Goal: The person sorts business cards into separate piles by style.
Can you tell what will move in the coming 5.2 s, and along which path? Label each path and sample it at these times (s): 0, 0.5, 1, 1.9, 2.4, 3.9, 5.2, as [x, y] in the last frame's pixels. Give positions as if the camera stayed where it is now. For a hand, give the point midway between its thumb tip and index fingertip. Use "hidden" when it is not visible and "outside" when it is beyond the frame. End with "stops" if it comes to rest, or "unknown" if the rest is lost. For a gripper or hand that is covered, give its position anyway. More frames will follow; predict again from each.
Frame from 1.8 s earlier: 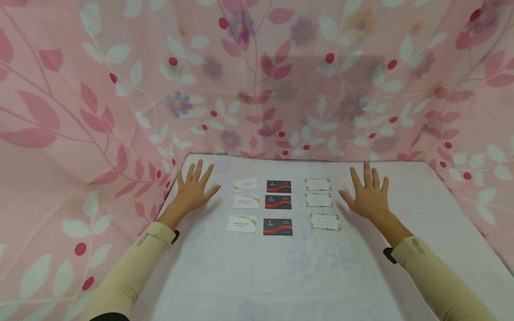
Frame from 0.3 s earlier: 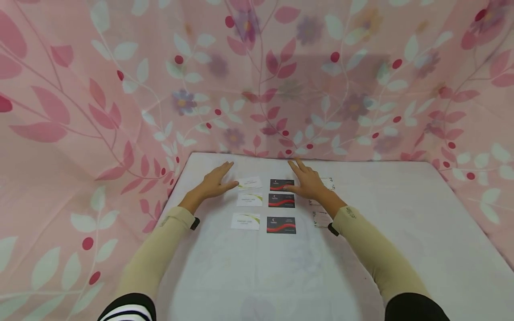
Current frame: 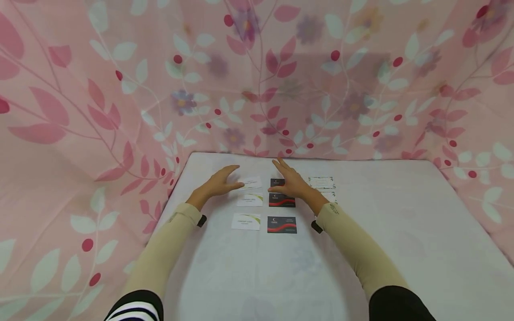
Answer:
right hand: [269, 176] [254, 174] [251, 181] stops

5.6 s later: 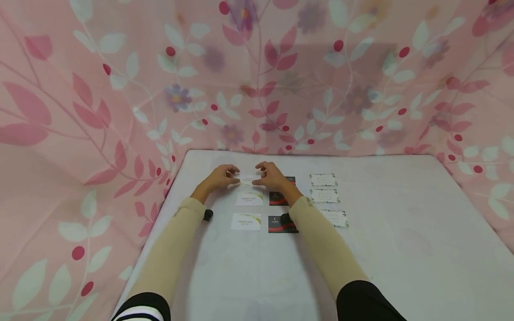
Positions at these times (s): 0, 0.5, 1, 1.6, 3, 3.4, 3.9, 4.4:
left hand: [237, 176] [235, 171] [238, 180] [241, 190] [241, 197] stops
right hand: [252, 174] [252, 174] [250, 183] [250, 192] [252, 198] stops

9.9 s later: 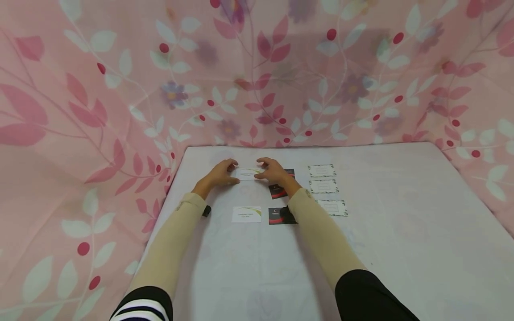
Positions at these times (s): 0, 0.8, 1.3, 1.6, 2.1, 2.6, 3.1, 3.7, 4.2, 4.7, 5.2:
white business card with green swoosh: [247, 214] [247, 214] [247, 214] [247, 214] [247, 214] [246, 215] [246, 214] [247, 202] [247, 197] [248, 188] [247, 179]
left hand: [236, 173] [240, 175] [243, 195] [240, 206] [240, 212] [240, 214] [239, 213] [238, 204] [238, 198] [238, 189] [238, 180]
right hand: [254, 169] [254, 177] [250, 191] [247, 204] [250, 217] [250, 218] [252, 213] [254, 200] [252, 196] [251, 189] [251, 180]

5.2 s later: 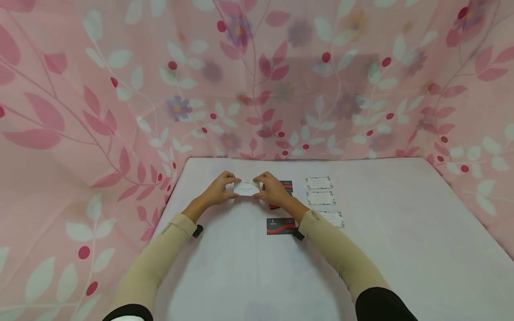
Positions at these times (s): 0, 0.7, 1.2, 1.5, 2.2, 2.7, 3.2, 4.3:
left hand: [238, 189] [240, 184] [240, 185] [240, 185] [238, 187] [237, 187] [237, 184] [272, 186]
right hand: [250, 189] [251, 183] [250, 186] [251, 185] [252, 186] [253, 185] [255, 177] [285, 185]

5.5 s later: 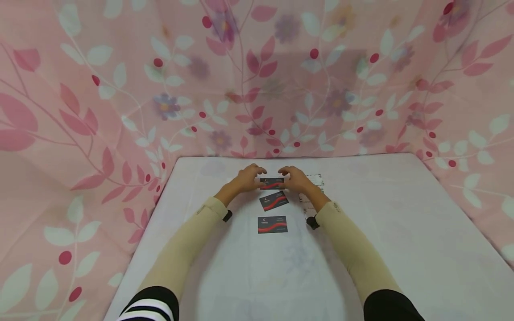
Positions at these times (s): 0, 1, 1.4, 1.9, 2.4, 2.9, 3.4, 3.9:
black business card with red wave: [274, 201] [273, 200] [274, 203] [276, 206] [276, 202] [276, 194] [274, 186] [274, 175]
left hand: [264, 180] [267, 204] [269, 206] [266, 207] [270, 204] [270, 195] [267, 186] [268, 176]
right hand: [277, 180] [275, 204] [274, 204] [277, 204] [280, 205] [281, 193] [277, 185] [278, 176]

